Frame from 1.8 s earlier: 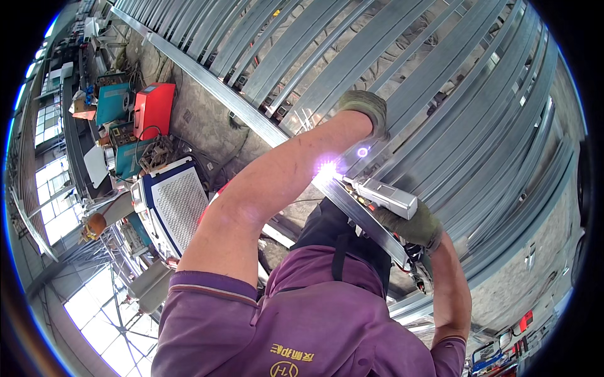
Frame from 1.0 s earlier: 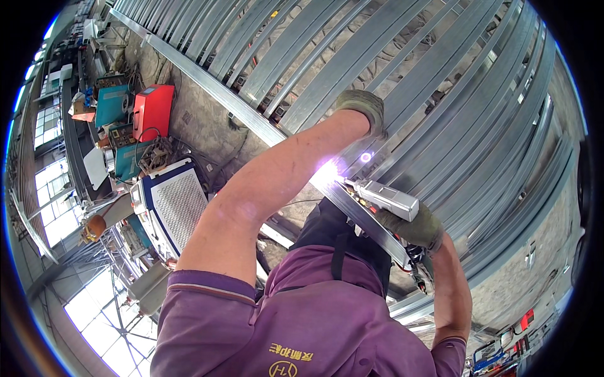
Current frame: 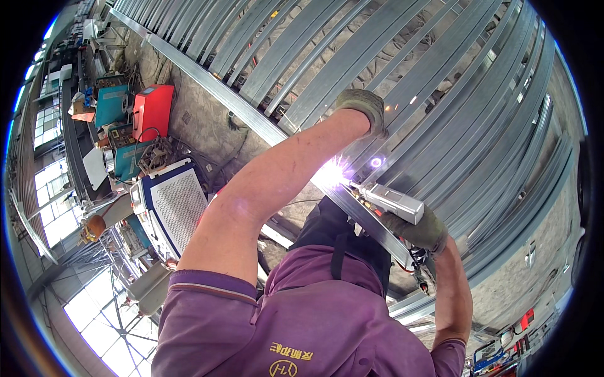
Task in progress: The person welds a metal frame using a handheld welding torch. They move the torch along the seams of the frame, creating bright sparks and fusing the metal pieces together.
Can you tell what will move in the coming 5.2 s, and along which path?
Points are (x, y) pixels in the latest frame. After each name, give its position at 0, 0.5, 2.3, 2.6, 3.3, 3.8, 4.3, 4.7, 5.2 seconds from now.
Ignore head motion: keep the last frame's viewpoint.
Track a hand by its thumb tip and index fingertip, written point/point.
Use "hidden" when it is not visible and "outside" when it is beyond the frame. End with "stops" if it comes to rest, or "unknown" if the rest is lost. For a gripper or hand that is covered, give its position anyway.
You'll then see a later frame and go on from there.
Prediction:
silver handheld welding torch: (393, 202) (395, 204) (418, 221) (417, 218) (380, 176) (367, 171) (367, 171) stops
left hand: (385, 134)/(369, 116) (385, 137)/(369, 117) (374, 108)/(353, 97) (347, 96)/(329, 87) (355, 111)/(349, 106) (355, 111)/(347, 106) (356, 109)/(354, 104) stops
right hand: (384, 221)/(383, 207) (388, 221)/(387, 209) (407, 241)/(406, 230) (404, 240)/(406, 227) (367, 197)/(368, 183) (356, 192)/(356, 178) (355, 187)/(352, 173) (365, 183)/(361, 171) (361, 184)/(356, 168)

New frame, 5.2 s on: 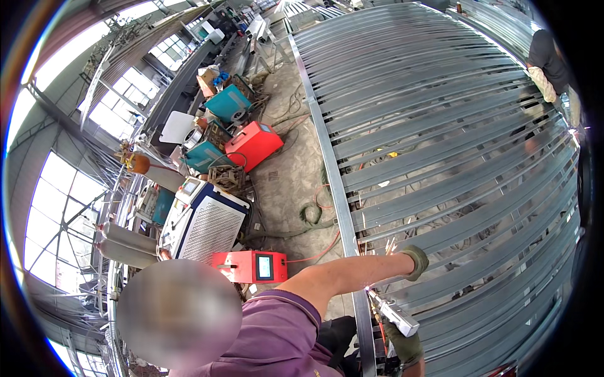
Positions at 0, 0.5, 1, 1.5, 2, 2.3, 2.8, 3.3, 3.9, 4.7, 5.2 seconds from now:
silver handheld welding torch: (397, 316) (399, 320) (408, 336) (406, 360) (393, 375) (389, 373) (395, 337) (404, 316) (398, 315) (386, 326) (382, 320)
left hand: (410, 274)/(413, 271) (410, 275)/(410, 271) (416, 275)/(412, 268) (344, 244)/(337, 245) (271, 320)/(271, 319) (303, 288)/(300, 285) (373, 243)/(372, 240) (393, 256)/(391, 253) (416, 253)/(414, 235) (418, 283)/(421, 232) (417, 285)/(422, 232)
right hand: (386, 325)/(389, 313) (386, 328)/(386, 321) (394, 345)/(397, 338) (388, 367)/(392, 362) outside/(380, 376) (372, 376)/(374, 375) (374, 343)/(383, 336) (385, 324)/(392, 319) (383, 325)/(388, 318) (369, 336)/(378, 326) (368, 329)/(376, 321)

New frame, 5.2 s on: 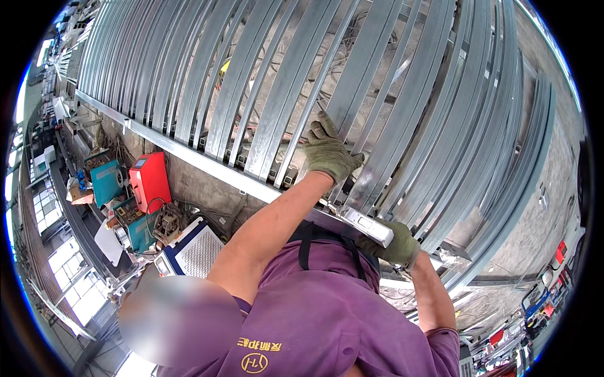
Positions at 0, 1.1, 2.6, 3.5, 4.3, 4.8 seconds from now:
silver handheld welding torch: (365, 225) (350, 199) (354, 201) (358, 203) (362, 205) (363, 206)
left hand: (364, 159)/(317, 114) (235, 143)/(215, 135) stops
right hand: (361, 246)/(362, 229) (345, 221)/(343, 206) (351, 224)/(350, 210) (355, 224)/(354, 211) (358, 225)/(355, 212) (360, 226)/(357, 212)

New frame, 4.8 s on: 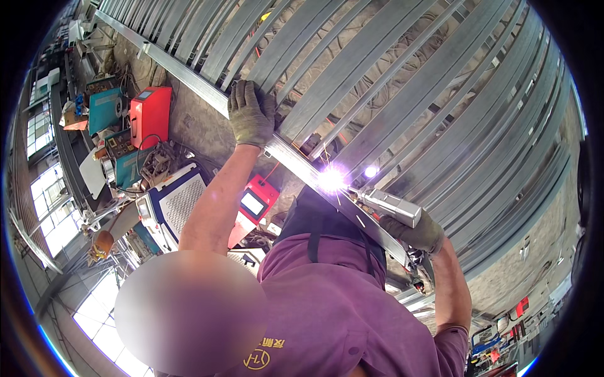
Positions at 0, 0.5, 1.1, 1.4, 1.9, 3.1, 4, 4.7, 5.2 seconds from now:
silver handheld welding torch: (392, 206) (393, 208) (395, 210) (396, 211) (398, 212) (402, 217) (393, 208) (370, 185) (369, 186)
left hand: (271, 97)/(250, 82) (270, 97)/(250, 82) (271, 96)/(250, 82) (271, 96)/(250, 81) (270, 97)/(250, 82) (269, 96)/(250, 82) (353, 137)/(335, 130) (341, 130)/(337, 123) (337, 126)/(338, 121)
right hand: (384, 225)/(382, 210) (386, 228)/(384, 212) (387, 229)/(386, 215) (388, 230)/(387, 215) (389, 231)/(388, 217) (394, 237)/(392, 224) (382, 227)/(383, 212) (359, 205)/(359, 188) (357, 205)/(357, 189)

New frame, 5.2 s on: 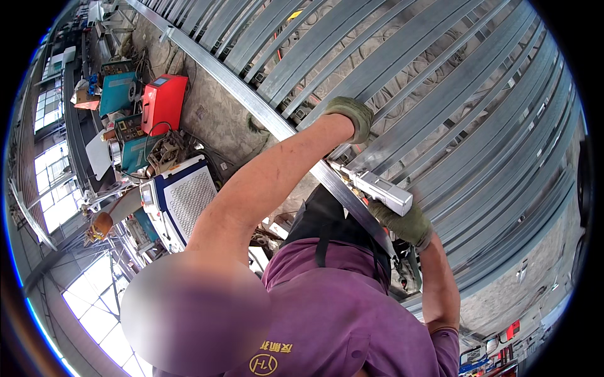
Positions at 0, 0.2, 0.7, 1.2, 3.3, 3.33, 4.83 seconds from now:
left hand: (355, 130)/(356, 125) (362, 133)/(355, 125) (362, 134)/(354, 124) (363, 132)/(354, 125) (274, 91)/(262, 77) stops

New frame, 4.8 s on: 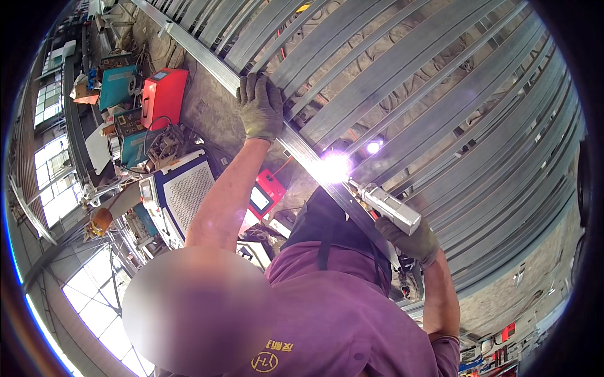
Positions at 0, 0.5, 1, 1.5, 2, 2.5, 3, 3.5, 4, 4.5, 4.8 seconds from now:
silver handheld welding torch: (392, 208) (391, 209) (409, 223) (403, 227) (391, 224) (385, 214) (382, 211) (381, 211) (382, 212) stops
left hand: (276, 90)/(266, 76) (276, 91)/(266, 76) (277, 93)/(264, 77) (358, 103)/(343, 95) (372, 121)/(355, 73) (382, 133)/(365, 66) stops
right hand: (379, 228)/(381, 209) (380, 228)/(381, 210) (394, 240)/(395, 230) (383, 242)/(391, 228) (373, 243)/(380, 226) (370, 230)/(377, 221) (368, 230)/(375, 219) (368, 229)/(374, 218) (370, 229)/(375, 221) stops

